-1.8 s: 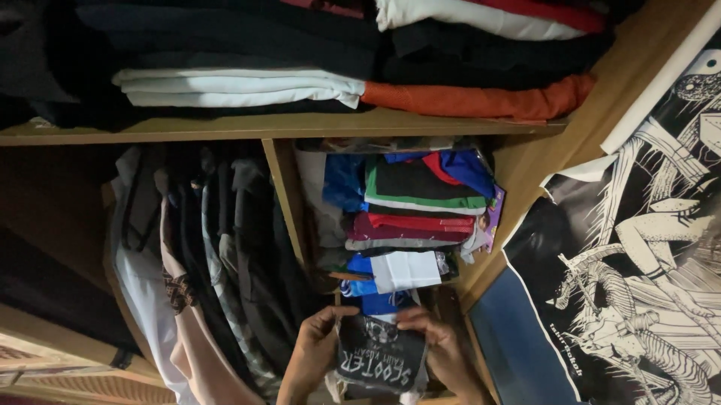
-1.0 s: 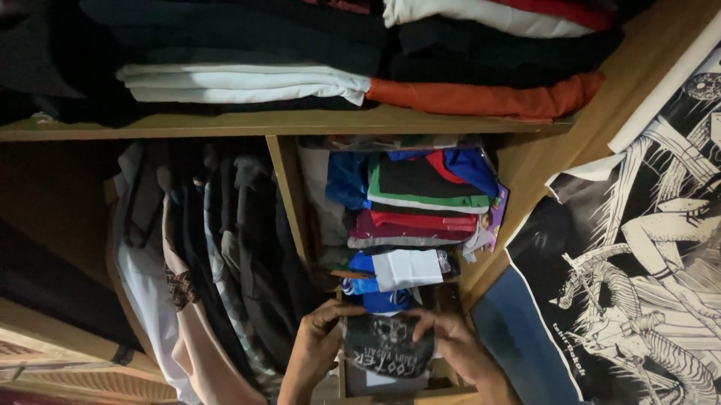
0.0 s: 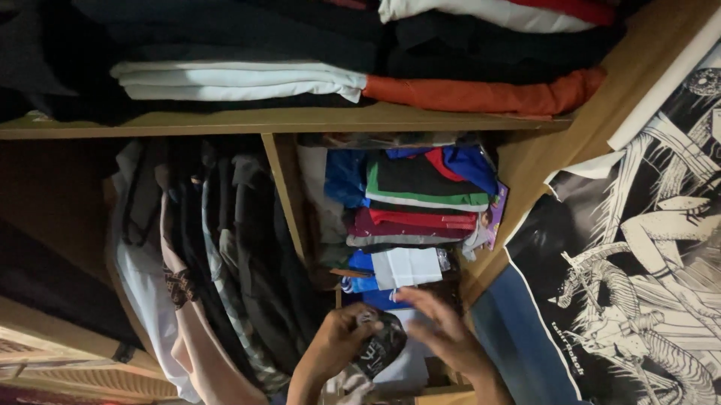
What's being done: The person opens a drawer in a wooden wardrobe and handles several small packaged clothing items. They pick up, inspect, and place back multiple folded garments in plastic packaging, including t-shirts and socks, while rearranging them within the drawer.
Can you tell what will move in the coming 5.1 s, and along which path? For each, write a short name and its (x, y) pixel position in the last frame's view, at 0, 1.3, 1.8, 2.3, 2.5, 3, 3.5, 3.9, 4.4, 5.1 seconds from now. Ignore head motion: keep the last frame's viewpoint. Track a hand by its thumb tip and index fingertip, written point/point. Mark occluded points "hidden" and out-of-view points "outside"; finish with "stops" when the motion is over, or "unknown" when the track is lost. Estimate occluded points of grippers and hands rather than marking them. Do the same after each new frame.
black printed fabric patches: (377, 347) (391, 322) (390, 327) (398, 331) (393, 333) (406, 319) (412, 310) (402, 314) (399, 301) (374, 293)
left hand: (380, 320)/(383, 318) (376, 309)/(373, 316) (374, 321)/(374, 298) (375, 313)/(372, 313) (380, 305)/(384, 322) (398, 316)/(398, 307) (372, 314)/(378, 318) (398, 308)/(398, 301) (388, 300)/(369, 334) (363, 302)/(351, 324)
right hand: (410, 316)/(397, 293) (406, 307)/(399, 308) (411, 328)/(406, 302) (423, 307)/(414, 302) (401, 310)/(404, 305) (415, 304)/(415, 289) (417, 300)/(413, 304) (403, 303)/(405, 297) (405, 310)/(396, 286) (392, 329)/(379, 319)

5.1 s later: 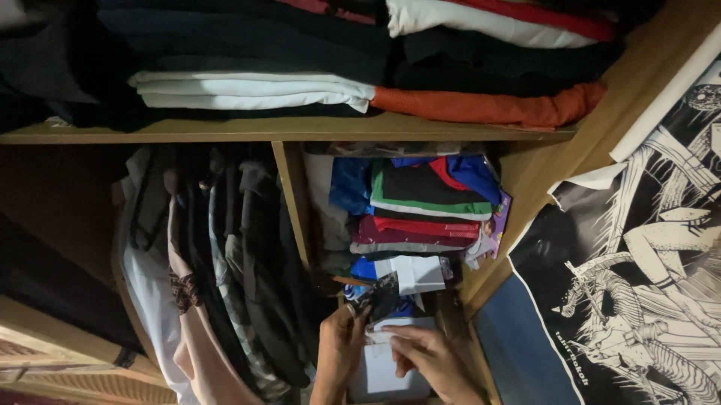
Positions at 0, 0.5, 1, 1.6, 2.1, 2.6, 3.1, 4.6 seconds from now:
black printed fabric patches: (377, 300) (391, 321) (397, 351) (434, 324) (448, 334) (418, 336) (432, 333) (433, 337)
left hand: (366, 309)/(354, 331) (385, 323)/(385, 341) (386, 347)/(383, 351) (402, 327)/(397, 317) (407, 364)/(401, 343) (396, 357)/(404, 346) (383, 323)/(391, 312) (402, 319)/(418, 312)
right hand: (395, 337)/(382, 327) (406, 319)/(405, 320) (407, 346)/(416, 329) (450, 339)/(455, 329) (459, 347)/(459, 341) (429, 345)/(434, 340) (447, 348)/(441, 341) (441, 351)/(436, 348)

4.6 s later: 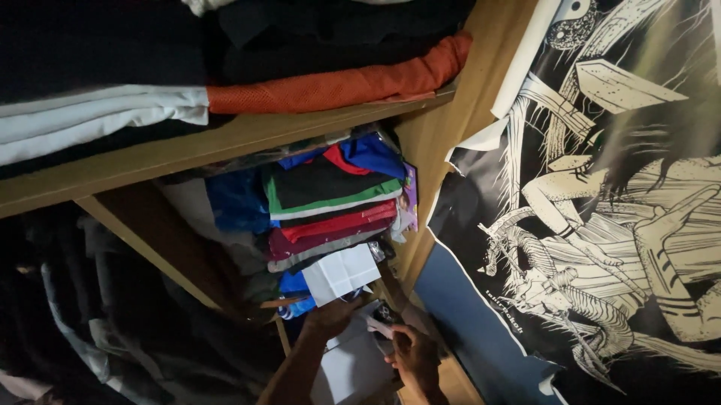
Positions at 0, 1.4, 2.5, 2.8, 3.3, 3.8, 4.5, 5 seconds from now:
folded white paper: (341, 273) (341, 273) (380, 291) (387, 301) (387, 322) (394, 327) (300, 292) (264, 283)
blue plastic packet: hidden hidden (306, 302) (303, 308) (303, 314) (312, 320) (287, 332) (273, 333)
blue plastic packet with white text: (295, 296) (295, 296) (331, 302) (323, 318) (332, 318) (338, 332) (313, 358) (302, 355)
left hand: (351, 309)/(365, 296) (347, 314)/(348, 299) (356, 322)/(351, 300) (342, 334)/(333, 327) (314, 323)/(308, 315) (321, 335)/(318, 325) (292, 357)/(298, 357) (279, 352)/(284, 366)
right hand: (394, 332)/(389, 329) (357, 307)/(366, 286) (390, 313)/(376, 300) (417, 317)/(394, 303) (396, 322)/(393, 320) (404, 318)/(396, 313) (314, 288)/(309, 278) (275, 289)/(284, 288)

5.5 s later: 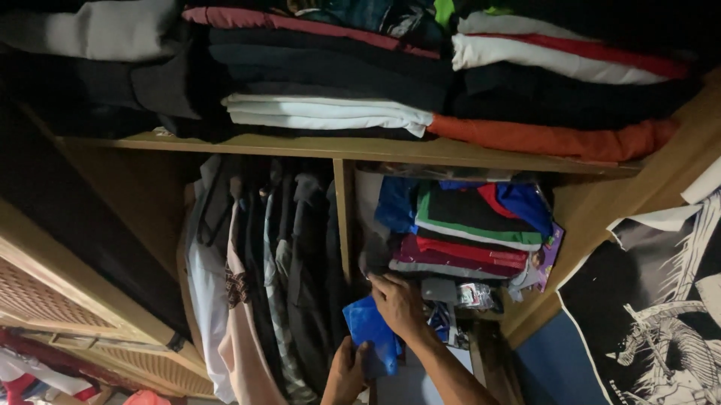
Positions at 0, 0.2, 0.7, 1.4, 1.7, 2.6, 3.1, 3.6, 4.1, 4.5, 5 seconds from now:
blue plastic packet: (364, 322) (365, 321) (361, 324) (365, 334) (413, 362) (410, 360) (417, 334) (417, 353) (437, 375) stops
blue plastic packet with white text: (382, 352) (384, 352) (381, 353) (380, 366) (416, 390) (416, 387) (439, 362) (485, 369) (503, 376) (519, 381) (493, 367)
left hand: (364, 340)/(366, 350) (366, 338)/(367, 348) (365, 341)/(366, 351) (360, 360)/(362, 370) (392, 385)/(394, 373) (389, 375)/(388, 381) (411, 367)/(413, 359) (394, 361)/(387, 374) (447, 348)/(422, 330) (439, 323)/(443, 335) (442, 306)/(437, 304)
right hand: (374, 282)/(369, 275) (375, 274)/(375, 281) (369, 272)/(368, 286) (452, 314)/(450, 302) (459, 374)/(454, 352) (435, 329)/(434, 334) (445, 369)/(443, 370) (502, 387)/(502, 378) outside/(506, 398) outside (488, 395)/(496, 390)

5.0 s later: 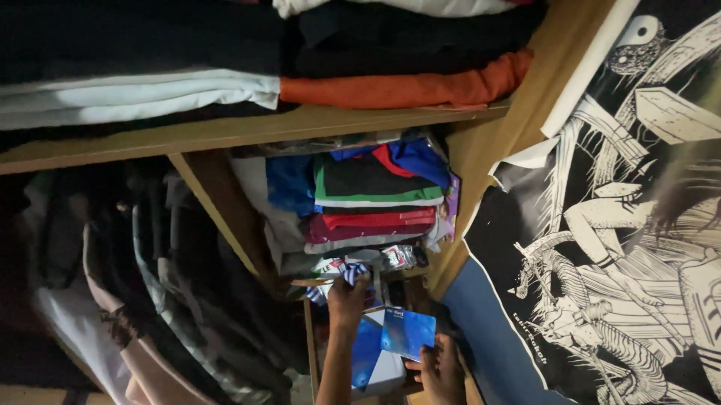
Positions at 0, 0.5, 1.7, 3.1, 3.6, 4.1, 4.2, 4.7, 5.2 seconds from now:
blue plastic packet with white text: (409, 334) (376, 360) stops
clear card holder with green tag: (329, 270) (329, 270) (323, 279) (355, 337) (416, 337) (427, 329) (426, 329) (330, 281) (318, 287)
left hand: (366, 277)/(362, 276) (368, 298)/(363, 298) (328, 313)/(336, 317) (326, 343)/(333, 342) (387, 320)/(387, 294) (386, 310)/(386, 287) (382, 311)/(387, 290) (307, 321)/(315, 310) (286, 320)/(294, 304)
right hand: (424, 346)/(431, 338) (397, 323)/(389, 313) (347, 275)/(329, 260) (403, 325)/(396, 321) (434, 349)/(434, 352) (442, 343)/(436, 341) (441, 343)/(437, 341) (356, 306)/(343, 292) (315, 277)/(327, 269)

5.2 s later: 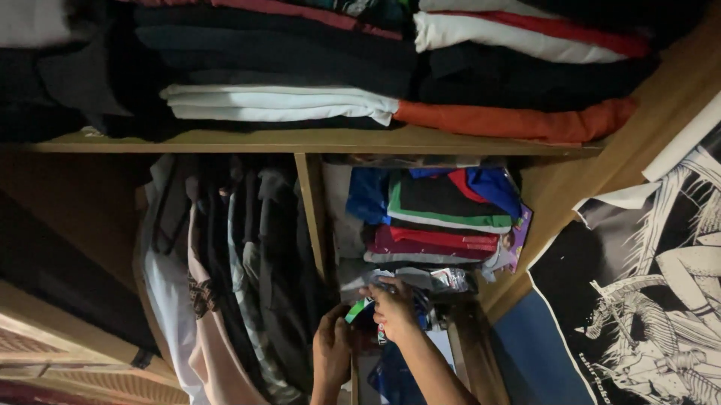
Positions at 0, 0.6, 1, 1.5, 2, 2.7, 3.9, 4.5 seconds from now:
clear card holder with green tag: (370, 295) (354, 286) stops
small white box: (415, 277) (415, 277) (415, 277) (415, 277) (414, 272) (421, 350) (426, 327) hidden
left hand: (338, 319)/(345, 307) (369, 328)/(386, 345) (396, 349)/(397, 356) (384, 353)/(384, 353) (385, 365)/(383, 365) (413, 341)/(407, 316) (418, 310)/(407, 301) (375, 350)/(380, 341)
right hand: (368, 284)/(380, 279) (406, 324)/(405, 319) (425, 344)/(419, 337) (427, 312)/(429, 302) (422, 280)/(421, 278) (438, 361)/(430, 365) (440, 348)/(436, 319) (420, 287)/(419, 284)

